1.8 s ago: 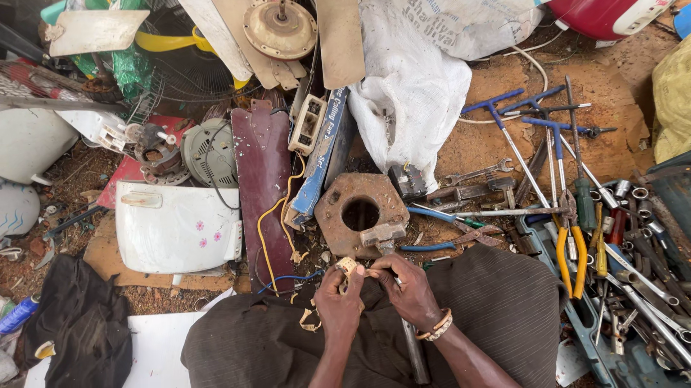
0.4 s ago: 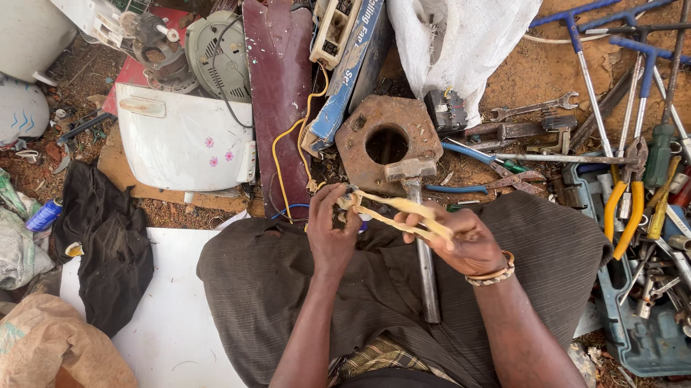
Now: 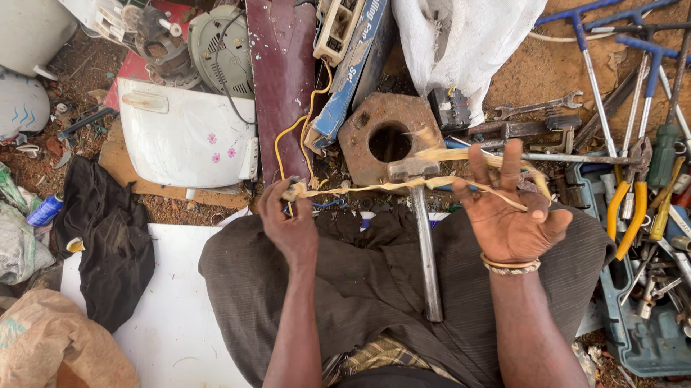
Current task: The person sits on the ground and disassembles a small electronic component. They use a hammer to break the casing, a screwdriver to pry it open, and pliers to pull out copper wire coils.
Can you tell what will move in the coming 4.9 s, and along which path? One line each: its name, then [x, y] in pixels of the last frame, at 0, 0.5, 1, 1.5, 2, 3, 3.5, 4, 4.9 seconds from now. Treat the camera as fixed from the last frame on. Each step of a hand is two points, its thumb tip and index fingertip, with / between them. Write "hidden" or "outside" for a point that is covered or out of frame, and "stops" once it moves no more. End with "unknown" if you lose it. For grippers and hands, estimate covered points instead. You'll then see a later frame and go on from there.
small tape-wrapped copper coil: [292, 193] [341, 185] [403, 203] [410, 200] [387, 194] [389, 212] [439, 185] [408, 206] [414, 201]
long yellowish tape strip: [421, 182] [417, 177] [483, 192] [483, 192] [483, 192] [483, 192] [483, 192] hidden hidden
crumpled yellowish tape strip: hidden hidden hidden hidden hidden [370, 194] [339, 190] [394, 225] [366, 200]
left hand: [299, 198]/[287, 184] [339, 195]/[334, 187] [400, 217]/[395, 203] [396, 210]/[394, 201] [380, 202]/[378, 199] [374, 190]/[370, 190] [280, 184]/[284, 173] [393, 234]/[376, 185] [359, 195]/[357, 191]
right hand: [563, 216]/[535, 212] [471, 183]/[503, 158] [415, 204]/[427, 178] [412, 209]/[413, 183] [406, 210]/[421, 178] [382, 228]/[386, 197] [431, 196]/[445, 166] [416, 216]/[407, 187] [407, 216]/[420, 176]

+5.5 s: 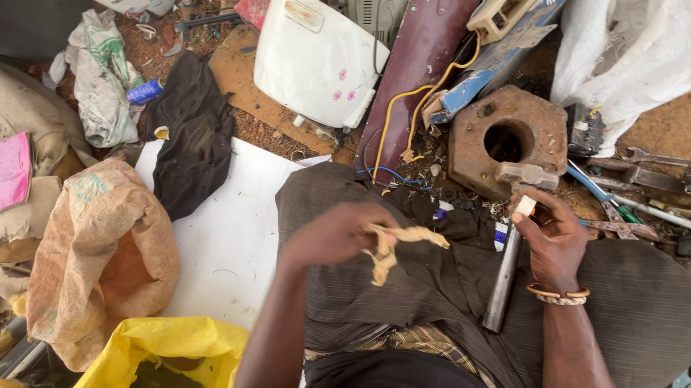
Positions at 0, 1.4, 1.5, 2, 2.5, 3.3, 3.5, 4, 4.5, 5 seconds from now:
small tape-wrapped copper coil: [525, 206] [499, 216] [499, 217] [493, 223] [486, 226] [497, 226] [495, 228] [498, 230] [490, 227] [492, 216]
crumpled yellowish tape strip: [391, 244] hidden hidden hidden [148, 51] stops
small yellowish tape scrap: hidden hidden hidden hidden hidden [490, 210] [488, 211] [480, 199] [458, 221] [459, 211]
left hand: [383, 242]/[394, 234] [493, 227]/[493, 199] [492, 228]/[496, 199] [490, 218]/[488, 204] [481, 202]/[478, 199] [496, 212]/[496, 205] [491, 212]/[488, 207] [483, 203]/[477, 204] [484, 233]/[471, 218] [482, 225]/[482, 209]
right hand: [515, 214]/[527, 191] [503, 229]/[511, 207] [505, 230]/[510, 210] [509, 232]/[492, 210] [490, 233]/[476, 226] [506, 223]/[482, 220] [507, 231]/[481, 221] [485, 240]/[486, 221] [475, 237]/[489, 212] [485, 235]/[506, 201]

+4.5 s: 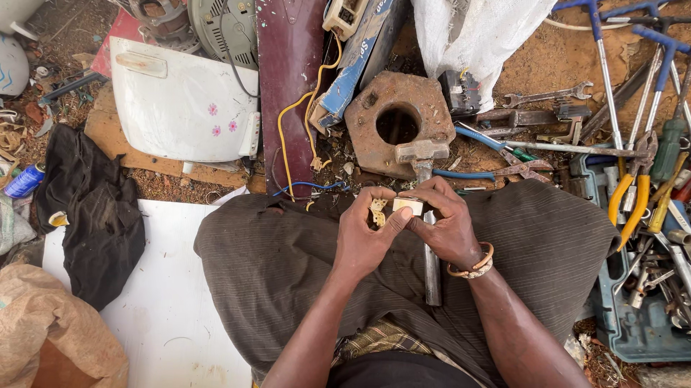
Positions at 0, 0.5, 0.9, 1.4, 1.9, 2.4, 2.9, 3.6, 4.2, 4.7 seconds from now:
small tape-wrapped copper coil: [407, 207] [402, 197] [399, 197] [399, 196] [396, 196] [403, 196] [401, 200] stops
small yellowish tape scrap: [378, 211] [372, 203] [371, 186] [372, 206] [377, 213] [383, 220] [389, 227] [389, 230] [392, 225] [394, 221]
left hand: [403, 215]/[389, 204] [396, 210]/[393, 194] [380, 195]/[383, 192] [394, 204]/[390, 188] [392, 204]/[399, 182] [393, 203]/[393, 184] [387, 204]/[383, 193] [387, 207]/[386, 194] [390, 213]/[384, 194] [384, 206]/[386, 193]
right hand: [398, 221]/[402, 194] [402, 218]/[410, 180] [401, 216]/[403, 180] [394, 218]/[403, 183] [399, 213]/[402, 187] [403, 212]/[406, 181] [395, 219]/[402, 185] [394, 223]/[401, 193] stops

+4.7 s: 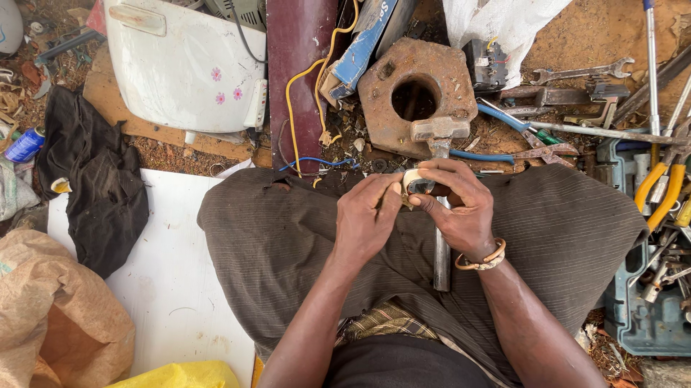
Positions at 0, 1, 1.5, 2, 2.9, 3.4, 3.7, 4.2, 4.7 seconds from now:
small tape-wrapped copper coil: [417, 183] [383, 161] [396, 169] [401, 169] [429, 184] stops
green-handled screwdriver: [540, 134] [540, 134] hidden hidden [503, 250] [505, 249] [508, 251] [508, 248] [488, 246]
small yellowish tape scrap: [407, 203] [379, 188] [378, 188] [381, 184] [408, 176] [407, 178] stops
left hand: [397, 187]/[400, 173] [374, 162]/[379, 144] [376, 161]/[399, 156] [377, 153]/[410, 154] [425, 171]/[440, 171] [426, 176]/[439, 174] [424, 175]/[441, 176] [424, 179]/[440, 178] [419, 174]/[440, 181]
right hand: [410, 202]/[418, 172] [536, 110]/[535, 104] [491, 131]/[504, 100] [511, 133]/[520, 128] [452, 207]/[451, 185] [454, 213]/[450, 189] [453, 218]/[451, 194] [454, 217]/[449, 193] [450, 218]/[441, 192]

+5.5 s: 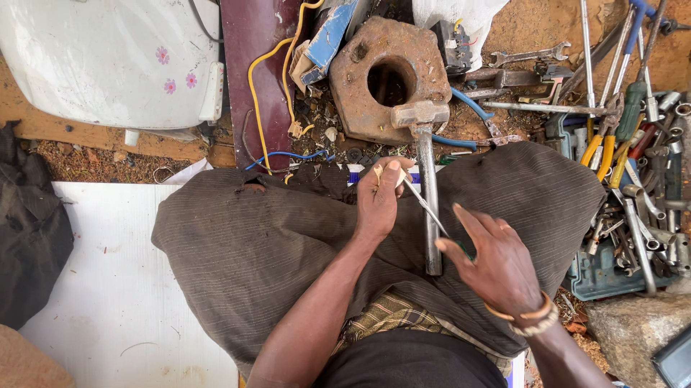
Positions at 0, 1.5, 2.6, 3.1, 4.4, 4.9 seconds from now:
small tape-wrapped copper coil: [398, 177] [371, 169] [367, 168] [367, 167] [364, 163] [364, 162]
green-handled screwdriver: [450, 239] [423, 241] [444, 232] [442, 229] [440, 229] [429, 230]
small yellowish tape scrap: [378, 172] [346, 165] hidden hidden [339, 158] [339, 160]
left hand: [395, 163]/[413, 166] [361, 152]/[383, 167] [360, 146]/[375, 158] [362, 144]/[378, 158] [355, 141]/[373, 156] [356, 143]/[376, 157]
right hand: [440, 242]/[456, 206] [430, 249]/[422, 232] [448, 248]/[448, 224] [444, 243]/[442, 219] [446, 244]/[442, 223] [431, 248]/[432, 225]

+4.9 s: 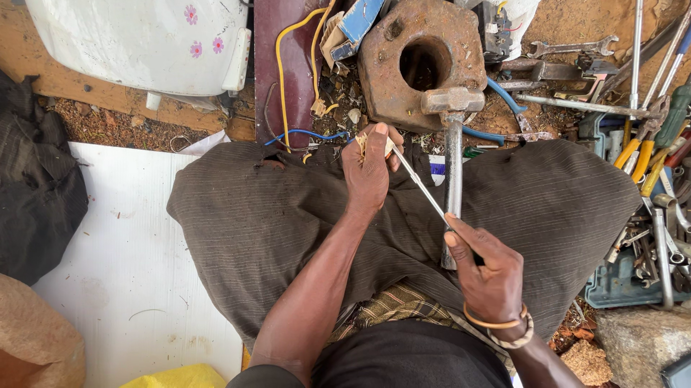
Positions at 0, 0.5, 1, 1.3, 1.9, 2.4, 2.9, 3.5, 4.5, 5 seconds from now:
small tape-wrapped copper coil: [387, 148] [390, 154] [385, 148] [395, 154] [421, 181] [422, 186] [426, 175] [431, 157] [409, 189] [436, 176]
green-handled screwdriver: [448, 223] [460, 218] [438, 232] [447, 210] [461, 176] [459, 165] [505, 146] [528, 114] stops
small yellowish tape scrap: [361, 143] [367, 145] [361, 142] [369, 146] [400, 162] [399, 169] [408, 162] hidden [406, 158] hidden
white insulation tape strip: hidden hidden hidden hidden hidden hidden [454, 162] [436, 152] [394, 151] [413, 191]
left hand: [381, 127]/[399, 143] [389, 132]/[401, 155] [381, 126]/[396, 147] [389, 130]/[408, 152] [419, 150]/[421, 160] [419, 159]/[417, 171] [430, 186]/[436, 146] [428, 162]/[433, 148] [390, 136]/[388, 135] [429, 176]/[427, 164]
right hand: [448, 242]/[451, 218] [465, 242]/[467, 218] [444, 241]/[439, 215] [440, 233]/[446, 207] [433, 187]/[463, 163] [439, 173]/[467, 157] [476, 153]/[513, 141] [448, 169]/[452, 146] [413, 201]/[411, 174] [444, 180]/[446, 157]

